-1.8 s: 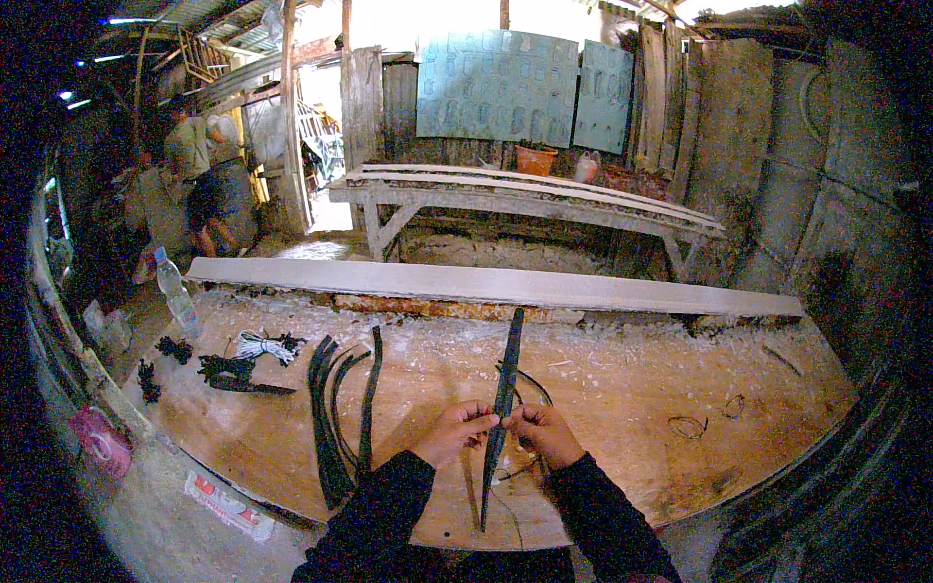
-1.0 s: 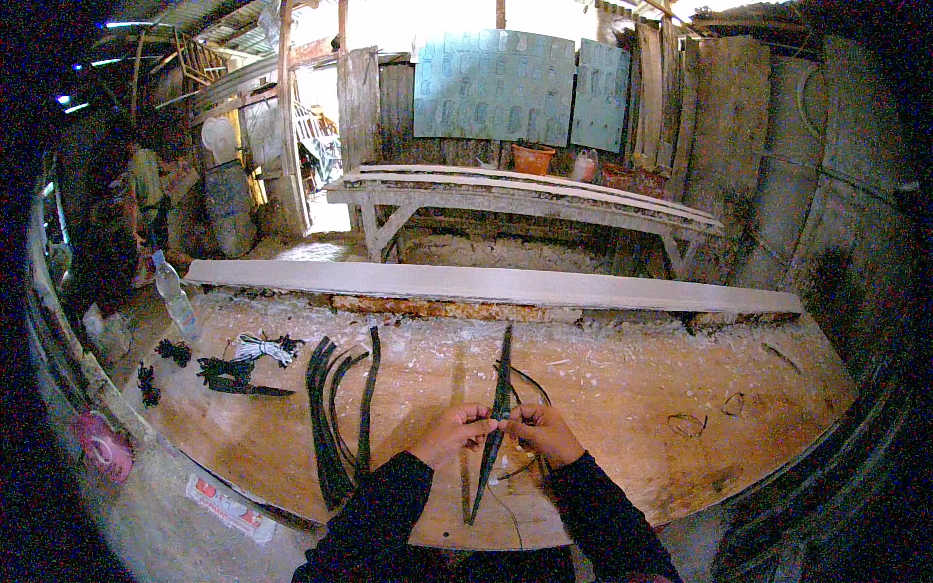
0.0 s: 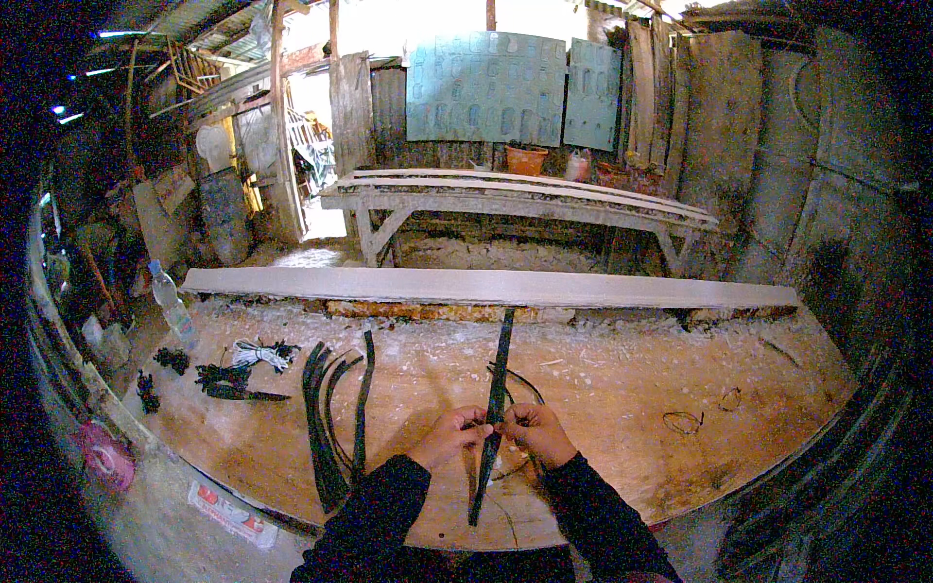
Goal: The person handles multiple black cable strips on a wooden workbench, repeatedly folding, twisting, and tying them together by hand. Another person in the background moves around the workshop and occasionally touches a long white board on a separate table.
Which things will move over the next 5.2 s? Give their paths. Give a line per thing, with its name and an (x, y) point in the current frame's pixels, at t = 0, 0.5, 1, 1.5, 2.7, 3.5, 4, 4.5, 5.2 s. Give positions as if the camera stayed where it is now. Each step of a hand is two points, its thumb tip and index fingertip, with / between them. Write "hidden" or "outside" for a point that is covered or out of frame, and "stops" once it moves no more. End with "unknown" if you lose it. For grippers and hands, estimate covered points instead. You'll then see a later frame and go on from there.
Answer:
black rubber strip: (493, 420) (496, 416) (495, 420) (484, 399) (459, 400) (464, 392) (458, 383) (494, 388) (501, 341)
left hand: (492, 427)/(494, 426) (494, 425)/(492, 427) (495, 421)/(492, 422) (449, 391)/(454, 390) (448, 402)/(450, 402) (444, 397)/(446, 385) (433, 384)/(434, 381) (453, 403)/(450, 398) (471, 412)/(470, 409)
right hand: (500, 428)/(507, 432) (502, 422)/(506, 427) (503, 422)/(509, 428) (540, 404)/(546, 404) (544, 404)/(545, 395) (539, 400)/(535, 405) (572, 386)/(563, 369) (602, 367)/(601, 354) (539, 392)/(538, 379)

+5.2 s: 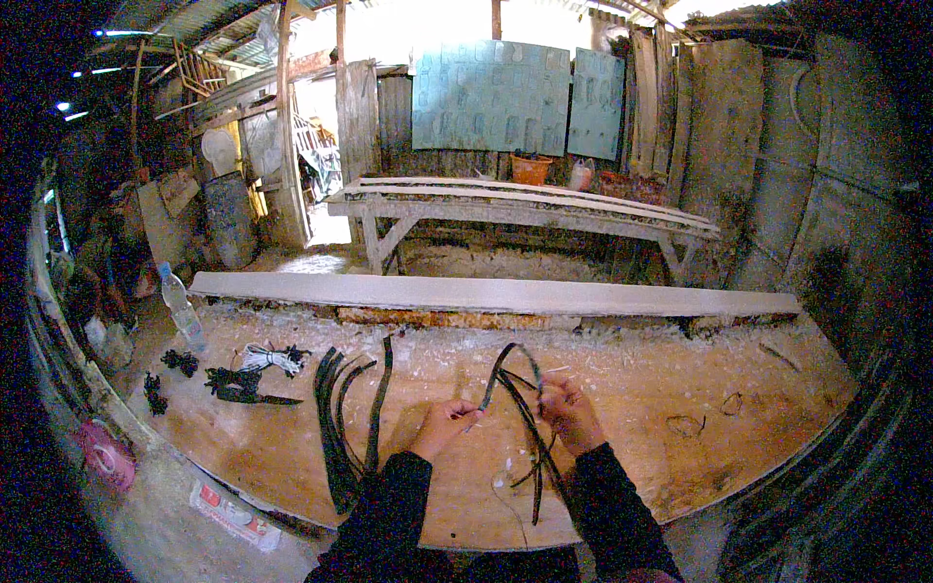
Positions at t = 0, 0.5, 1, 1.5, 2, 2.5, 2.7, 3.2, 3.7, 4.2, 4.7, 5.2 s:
black rubber strip: (510, 347) (488, 387) (499, 394) (489, 391) (489, 392) (484, 396) (478, 397) (478, 395) (468, 383) (479, 386) (496, 386) (499, 389)
left hand: (480, 416)/(478, 413) (494, 421)/(492, 418) (496, 421)/(496, 420) (498, 426)/(496, 423) (499, 429)/(496, 426) (494, 415)/(491, 420) (487, 409)/(485, 416) (488, 410)/(489, 414) (491, 411)/(491, 412) (496, 416)/(496, 414) (498, 423)/(493, 419) (497, 427)/(490, 420)
right hand: (547, 396)/(546, 384) (509, 422)/(511, 419) (510, 424)/(512, 422) (506, 426)/(508, 425) (508, 428)/(509, 429) (503, 424)/(505, 423) (506, 426)/(507, 412) (503, 429)/(508, 424) (512, 417)/(511, 413) (505, 427)/(508, 429) (505, 428)/(499, 432) (506, 426)/(498, 430)

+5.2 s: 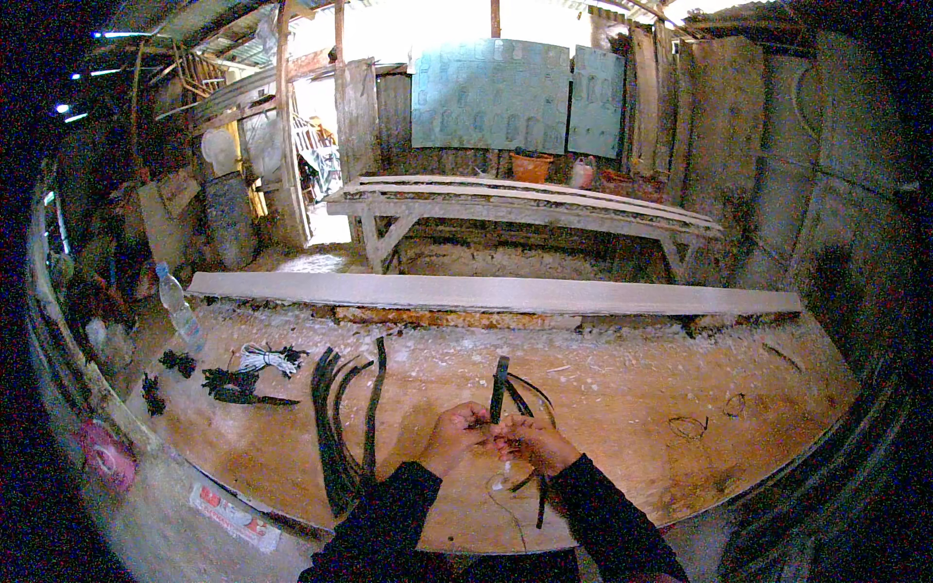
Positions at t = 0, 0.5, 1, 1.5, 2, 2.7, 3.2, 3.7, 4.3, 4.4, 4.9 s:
black rubber strip: (499, 391) (495, 387) (497, 386) (517, 407) (519, 415) (506, 421) stops
left hand: (497, 429)/(489, 422) (497, 427)/(485, 420) (493, 423)/(483, 421) (493, 426)/(493, 420) (495, 423)/(491, 416) (496, 426)/(493, 416) (500, 428)/(483, 409) (497, 424)/(474, 402) (494, 425)/(482, 413) stops
right hand: (505, 429)/(498, 433) (509, 422)/(506, 425) stops

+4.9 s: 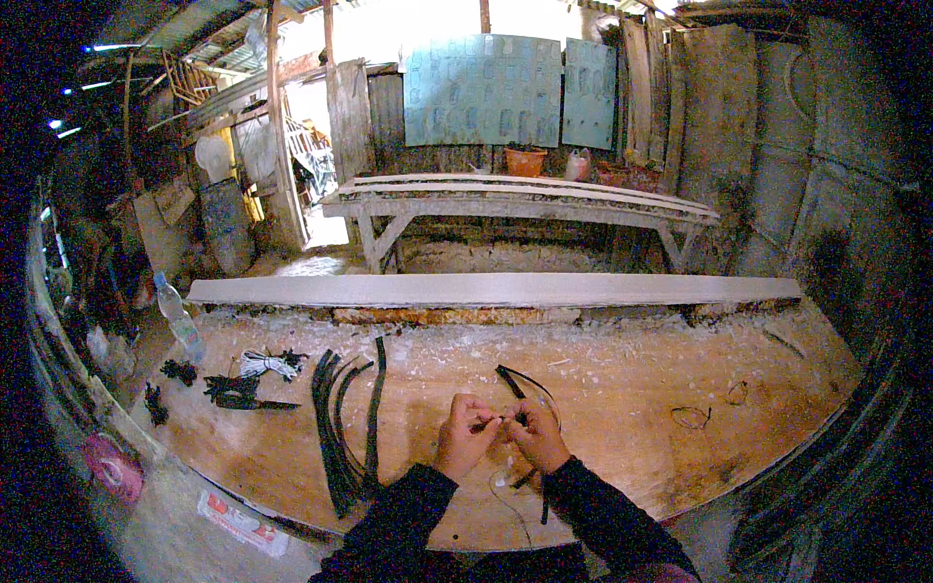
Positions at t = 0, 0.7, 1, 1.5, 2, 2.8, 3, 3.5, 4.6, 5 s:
black rubber strip: (506, 418) (500, 429) (500, 429) (496, 429) (498, 429) (500, 427) (499, 429) (502, 425) (498, 436) (502, 439)
left hand: (498, 420)/(480, 406) (497, 419)/(494, 415) (495, 418)/(495, 413) (495, 418)/(496, 413) (498, 421)/(500, 415) (499, 422)/(496, 418) (498, 421)/(497, 417) (500, 423)/(496, 417) (501, 428)/(500, 426) (500, 428)/(499, 424)

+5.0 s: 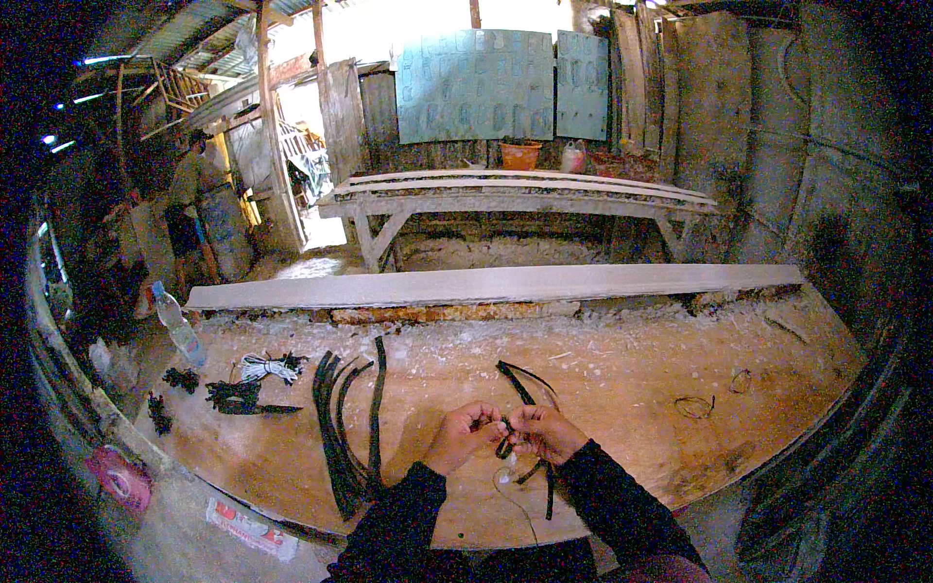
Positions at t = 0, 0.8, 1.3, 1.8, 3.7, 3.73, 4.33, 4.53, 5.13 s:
black rubber strip: (504, 436) (502, 432) (501, 429) (502, 431) (505, 424) (505, 424) (508, 459) (511, 473) (526, 400)
left hand: (501, 424)/(500, 421) (502, 427)/(501, 426) (498, 421)/(496, 413) (499, 424)/(498, 418) (490, 423)/(486, 425) (491, 424)/(486, 427) (495, 457)/(485, 466) (495, 473)/(489, 479) (506, 428)/(500, 397)
right hand: (515, 418)/(510, 422) (509, 428)/(509, 425) (508, 425)/(512, 423) (511, 422)/(513, 417) (501, 430)/(502, 433) (501, 430)/(502, 433) (519, 455)/(529, 460) (530, 466)/(535, 471) (532, 394)/(530, 399)

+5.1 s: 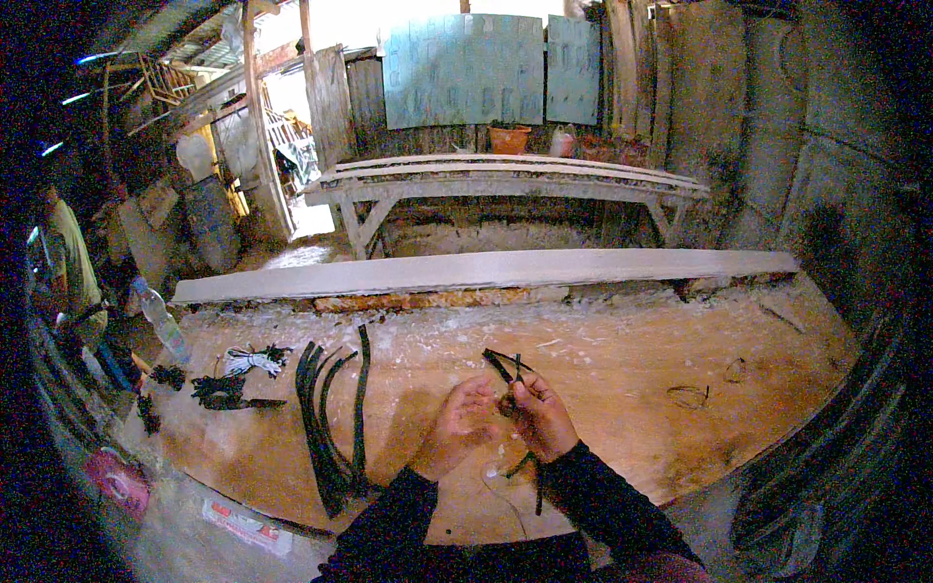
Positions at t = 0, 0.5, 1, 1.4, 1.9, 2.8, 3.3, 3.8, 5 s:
black rubber strip: (513, 391) (492, 407) outside outside outside (478, 370) (474, 395) (505, 392) (488, 378)
left hand: (492, 421)/(486, 388) (486, 421)/(474, 405) outside outside outside (453, 370)/(446, 367) (462, 381)/(458, 378) (503, 410)/(503, 400) (475, 387)/(472, 384)
right hand: (519, 385)/(518, 390) (501, 413)/(503, 404) outside outside outside (504, 378)/(507, 372) (490, 412)/(486, 406) (524, 372)/(532, 365) (499, 395)/(509, 391)

